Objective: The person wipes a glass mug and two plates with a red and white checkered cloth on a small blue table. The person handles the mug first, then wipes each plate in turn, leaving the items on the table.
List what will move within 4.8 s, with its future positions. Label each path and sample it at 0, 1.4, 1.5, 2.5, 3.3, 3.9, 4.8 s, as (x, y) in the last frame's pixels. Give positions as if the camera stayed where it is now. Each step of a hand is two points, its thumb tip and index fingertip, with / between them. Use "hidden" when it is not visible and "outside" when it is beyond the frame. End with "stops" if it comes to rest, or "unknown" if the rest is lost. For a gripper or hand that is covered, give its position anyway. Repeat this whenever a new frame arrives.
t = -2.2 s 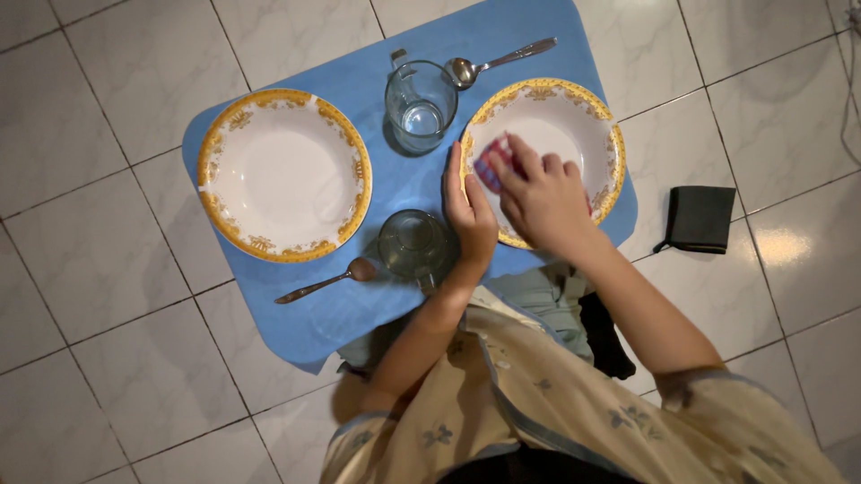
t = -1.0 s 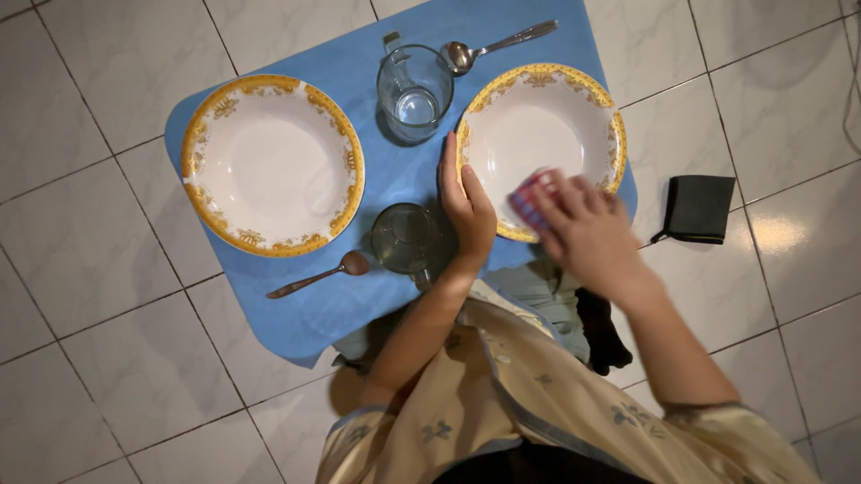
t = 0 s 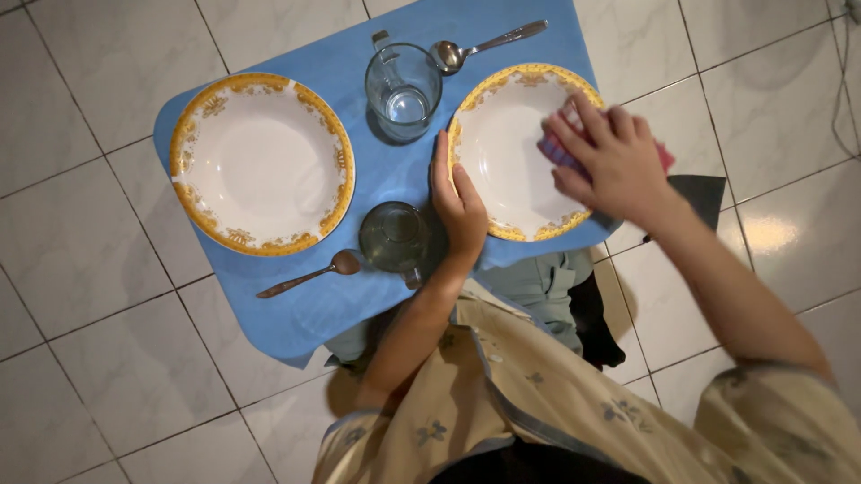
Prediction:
red and white checkered cloth: (585, 142) (486, 132) (514, 101) (584, 180) (495, 98) (589, 213) (526, 230)
right hand: (556, 170)/(548, 118) (475, 141)/(475, 104) (501, 106)/(507, 64) (572, 183)/(589, 141) (487, 120)/(482, 71) (564, 212)/(599, 173) (510, 246)/(521, 208)

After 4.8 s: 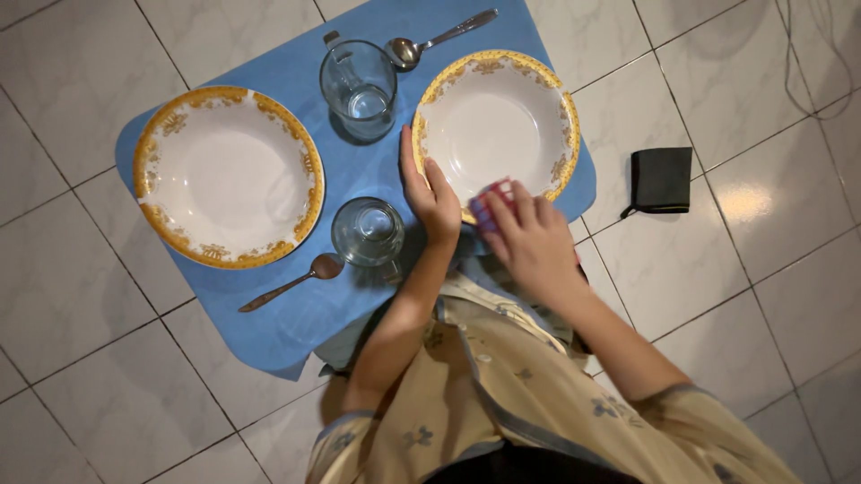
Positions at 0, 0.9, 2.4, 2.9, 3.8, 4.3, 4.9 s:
red and white checkered cloth: (498, 212) (546, 71) (625, 178) (508, 181) (490, 177) (411, 206) (405, 194)
left hand: (423, 160)/(401, 129) (423, 160)/(402, 129) (444, 163)/(423, 128) (519, 195)/(517, 193) (506, 236)/(457, 182) (456, 313)/(417, 257) (484, 253)/(474, 216)
right hand: (485, 230)/(490, 192) (519, 97)/(520, 47) (629, 149)/(634, 95) (537, 168)/(550, 109) (498, 149)/(505, 141) (407, 208)/(422, 148) (501, 179)/(490, 164)

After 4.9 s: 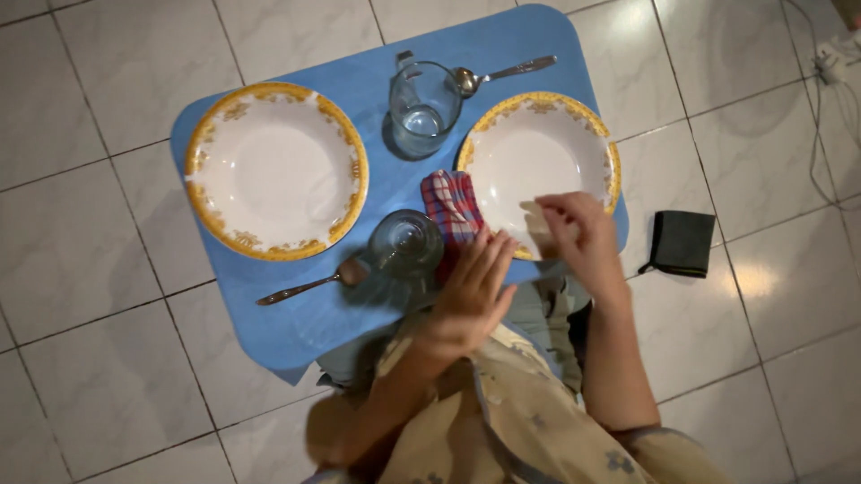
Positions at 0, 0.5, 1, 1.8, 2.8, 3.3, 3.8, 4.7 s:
left hand: (515, 282)/(515, 243) (522, 257)/(517, 239) (529, 255)/(536, 247) (527, 255)/(524, 249) (526, 250)/(532, 253) (526, 252)/(531, 253) (526, 254)/(518, 245) (513, 253)/(513, 250)
right hand: (544, 212)/(536, 196) (546, 255)/(555, 237) (542, 257)/(550, 249) (542, 258)/(552, 248) (542, 258)/(551, 248) (545, 256)/(546, 255) (577, 235)/(600, 214) (588, 234)/(633, 203)

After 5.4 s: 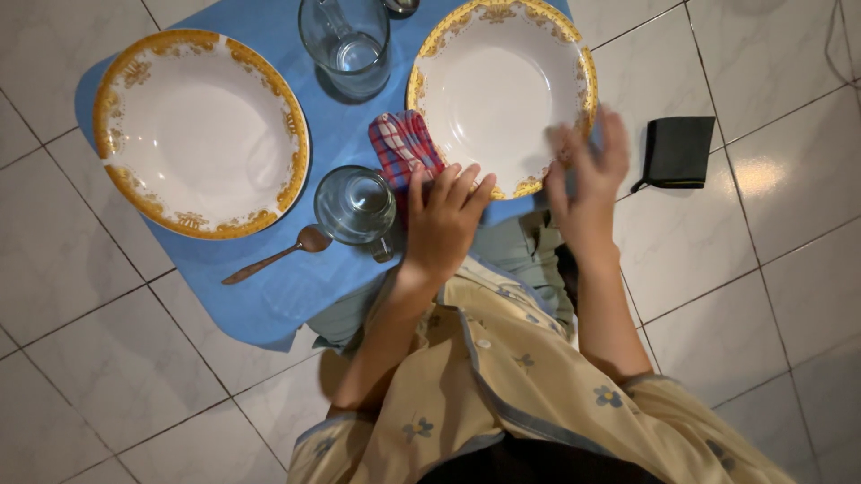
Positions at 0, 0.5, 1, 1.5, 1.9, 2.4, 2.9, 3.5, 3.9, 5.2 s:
red and white checkered cloth: (405, 156) (405, 156) (405, 156) (417, 184) (416, 184) (434, 172) (501, 139) (561, 98) (497, 101) (460, 47)
left hand: (488, 196)/(493, 179) (513, 202)/(523, 179) (301, 217)/(263, 186) (273, 207)/(217, 179) (306, 224)/(272, 191) (306, 238)/(278, 200) (297, 249)/(269, 213) (481, 202)/(473, 181) (424, 119)/(406, 87) (416, 112)/(400, 71)
right hand: (562, 157)/(566, 123) (492, 150)/(510, 92) (422, 171)/(415, 96) (411, 188)/(416, 119) (405, 188)/(419, 121) (427, 167)/(446, 117) (520, 121)/(513, 110) (586, 68)/(578, 44) (513, 57)/outside (420, 42)/outside

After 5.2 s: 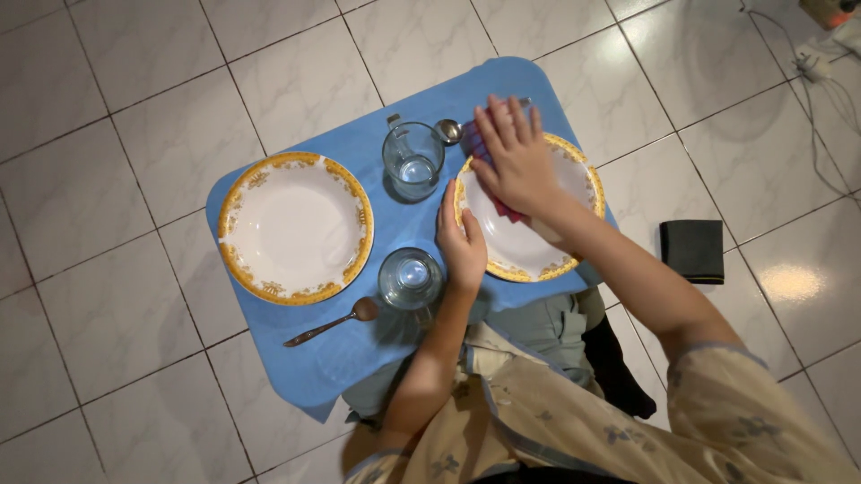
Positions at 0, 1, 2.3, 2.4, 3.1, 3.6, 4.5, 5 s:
red and white checkered cloth: (496, 164) (503, 169) (485, 174) (501, 168) (546, 166) (489, 180) (563, 172) (489, 181)
right hand: (466, 160)/(474, 109) (476, 160)/(480, 110) (462, 180)/(458, 129) (474, 167)/(478, 113) (533, 157)/(547, 100) (476, 184)/(463, 132) (548, 159)/(564, 104) (474, 194)/(461, 145)

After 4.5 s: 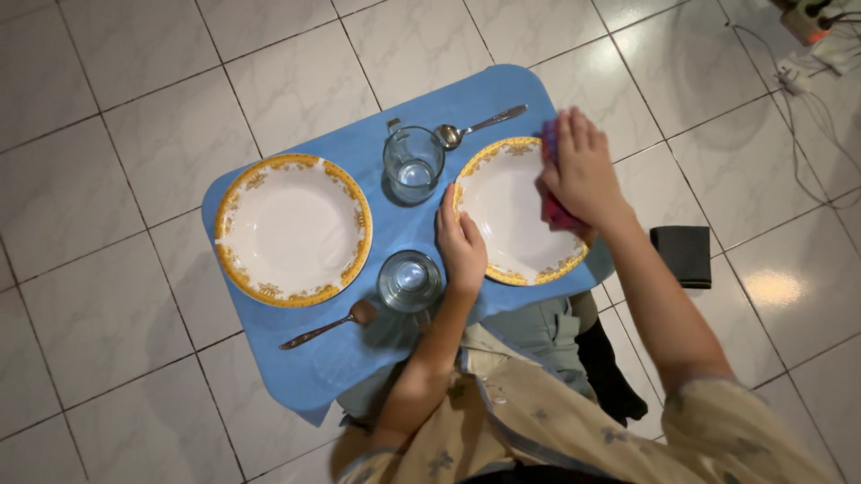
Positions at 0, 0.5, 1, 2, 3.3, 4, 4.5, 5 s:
red and white checkered cloth: (558, 179) (486, 186) (525, 246) (527, 256) (527, 173) (485, 174) (552, 176) (572, 238)
right hand: (544, 166)/(560, 113) (471, 199)/(459, 151) (515, 263)/(483, 227) (516, 273)/(491, 225) (511, 159)/(520, 105) (472, 167)/(465, 119) (537, 163)/(554, 105) (560, 230)/(589, 177)

